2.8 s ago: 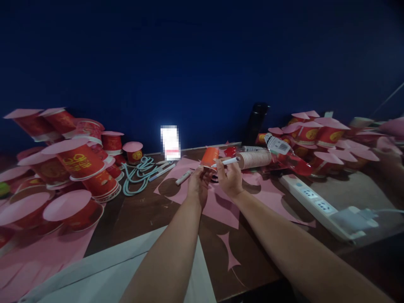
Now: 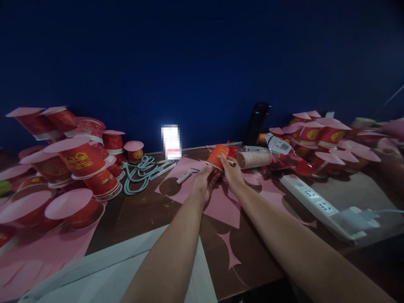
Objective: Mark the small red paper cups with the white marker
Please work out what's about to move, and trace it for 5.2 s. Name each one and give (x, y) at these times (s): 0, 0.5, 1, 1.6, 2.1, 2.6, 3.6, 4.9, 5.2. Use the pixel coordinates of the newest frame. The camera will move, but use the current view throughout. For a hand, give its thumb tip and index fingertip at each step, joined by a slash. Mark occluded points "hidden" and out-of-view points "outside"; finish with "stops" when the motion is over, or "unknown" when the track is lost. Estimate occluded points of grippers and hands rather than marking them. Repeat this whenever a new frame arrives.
small red paper cup: (218, 157) (207, 156) stops
white marker: (231, 162) (226, 164) stops
right hand: (221, 154)/(217, 158) (220, 162)/(217, 153) stops

